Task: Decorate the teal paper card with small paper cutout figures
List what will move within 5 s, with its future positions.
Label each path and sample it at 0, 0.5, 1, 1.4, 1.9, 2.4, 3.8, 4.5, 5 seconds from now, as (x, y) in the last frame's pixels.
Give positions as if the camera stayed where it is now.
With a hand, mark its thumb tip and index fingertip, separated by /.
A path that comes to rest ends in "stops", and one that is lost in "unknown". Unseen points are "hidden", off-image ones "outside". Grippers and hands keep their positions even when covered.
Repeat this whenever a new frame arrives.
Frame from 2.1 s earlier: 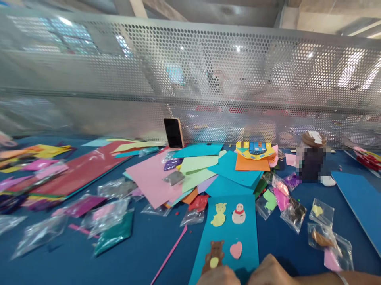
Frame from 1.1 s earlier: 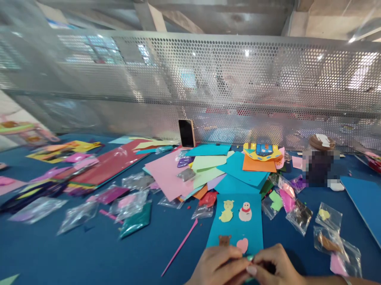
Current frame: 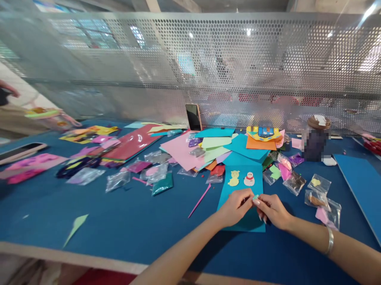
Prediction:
left hand: (256, 197)/(248, 207) (256, 196)/(249, 206) (256, 197)/(255, 199) (256, 199)/(252, 205) (258, 203)/(253, 206) (256, 205)/(255, 209) (256, 210)/(253, 210) stops
right hand: (254, 202)/(257, 212) (253, 203)/(259, 211) (252, 205)/(258, 207) (255, 214)/(257, 208) (259, 210)/(261, 212) (256, 219)/(258, 215) (255, 217)/(259, 219) stops

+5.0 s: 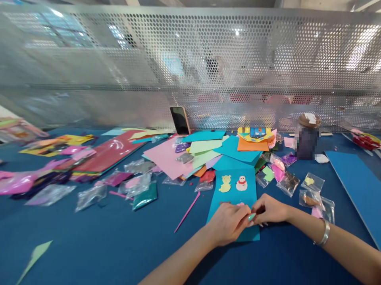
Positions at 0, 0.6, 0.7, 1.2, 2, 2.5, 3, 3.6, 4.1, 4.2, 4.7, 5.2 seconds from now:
left hand: (250, 218)/(249, 220) (250, 218)/(246, 220) (250, 219)/(246, 219) (250, 214)/(246, 220) (249, 208)/(242, 219) (248, 208)/(238, 220) (249, 212)/(240, 218) (248, 215)/(243, 212) (249, 211)/(238, 220) (249, 210)/(238, 219) (247, 202)/(244, 211) (246, 201)/(244, 211)
right hand: (250, 228)/(253, 228) (248, 228)/(256, 228) (248, 230)/(256, 227) (249, 228)/(251, 226) (249, 220)/(248, 221) (251, 214)/(248, 212) (249, 209)/(254, 212) (249, 207)/(248, 208) (248, 209)/(246, 210) (249, 207)/(248, 210) (250, 199)/(249, 209) (248, 208)/(249, 210)

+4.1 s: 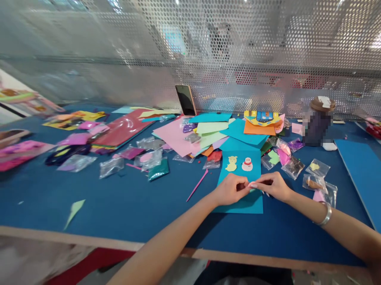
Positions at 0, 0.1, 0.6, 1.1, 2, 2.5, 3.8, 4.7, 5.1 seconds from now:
left hand: (252, 189)/(242, 196) (253, 188)/(242, 195) (251, 180)/(248, 189) (250, 180)/(248, 189) (251, 185)/(250, 188) (254, 185)/(250, 187) (255, 181)/(250, 191) (256, 186)/(251, 185) (255, 183)/(249, 184)
right hand: (252, 187)/(250, 188) (253, 185)/(252, 188) (254, 179)/(253, 188) (252, 186)/(252, 189) (251, 193)/(258, 196) (253, 190)/(258, 198) (252, 190)/(255, 196) (253, 190)/(257, 197) (252, 192)/(248, 189)

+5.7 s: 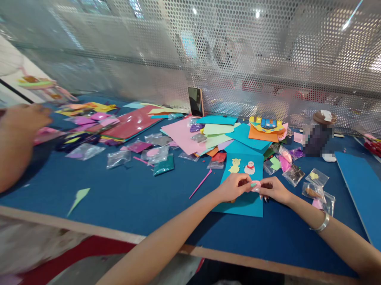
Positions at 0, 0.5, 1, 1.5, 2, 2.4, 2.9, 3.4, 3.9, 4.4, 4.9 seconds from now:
left hand: (257, 183)/(251, 190) (256, 181)/(254, 184) (256, 180)/(253, 184) (255, 184)/(255, 186) (255, 180)/(255, 183) (256, 182)/(253, 185) (256, 184)/(254, 186) (255, 180)/(256, 181) (255, 180)/(252, 186) (256, 185)/(252, 191) (256, 185)/(252, 191)

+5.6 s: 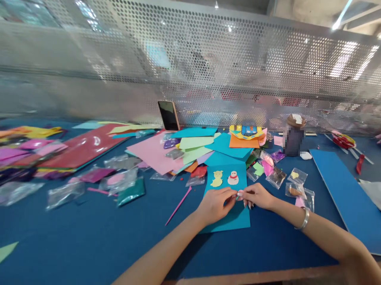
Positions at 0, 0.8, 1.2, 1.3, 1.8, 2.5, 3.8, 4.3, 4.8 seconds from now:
pink paper heart cutout: (240, 195) (240, 192) (241, 192) (241, 191) (242, 195) (230, 202) stops
right hand: (239, 194)/(240, 204) (240, 192)/(239, 196) (240, 190)/(245, 203) (240, 189)/(243, 201) (239, 194)/(242, 204) (240, 201)/(231, 200) (241, 198)/(237, 203) (242, 198)/(236, 193) (239, 199)/(236, 198)

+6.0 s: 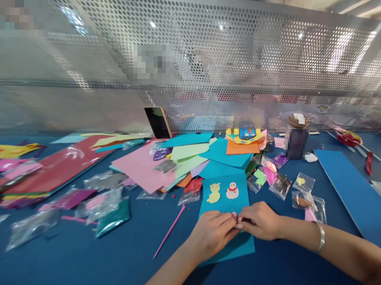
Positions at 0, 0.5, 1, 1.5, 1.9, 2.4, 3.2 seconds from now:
left hand: (240, 226)/(236, 226) (240, 221)/(242, 218) (244, 231)/(247, 223) (257, 268)/(253, 224) (257, 275)/(254, 229) (251, 282)/(253, 239) (251, 266)/(255, 234)
right hand: (238, 226)/(240, 228) (245, 228)/(244, 226) (246, 249)/(236, 202) (247, 246)/(238, 197) (248, 242)/(238, 197) (250, 245)/(239, 197) (251, 247)/(238, 199)

